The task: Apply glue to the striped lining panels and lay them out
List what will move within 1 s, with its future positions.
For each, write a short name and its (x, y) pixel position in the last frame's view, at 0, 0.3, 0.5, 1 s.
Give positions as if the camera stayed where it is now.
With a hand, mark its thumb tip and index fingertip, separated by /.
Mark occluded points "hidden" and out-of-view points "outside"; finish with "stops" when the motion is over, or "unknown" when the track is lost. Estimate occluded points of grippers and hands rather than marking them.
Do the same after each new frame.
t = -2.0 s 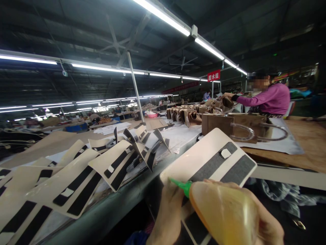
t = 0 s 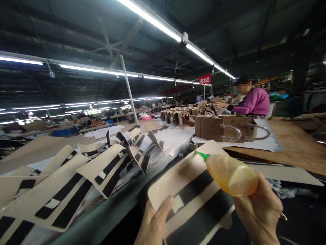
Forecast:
yellow glue bottle with green nozzle: (229, 174) (223, 185) (217, 194) (239, 172)
left hand: (170, 192)/(167, 184) (165, 190)/(162, 184) (160, 190)/(159, 187) (157, 193)/(151, 187)

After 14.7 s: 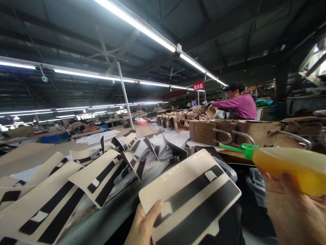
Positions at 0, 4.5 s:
yellow glue bottle with green nozzle: (288, 167) (305, 165)
beige lining panel with black stripes: (190, 197) (202, 187)
left hand: (158, 196)/(158, 196) (169, 173)/(186, 178)
right hand: (270, 165)/(288, 158) (325, 166)/(292, 154)

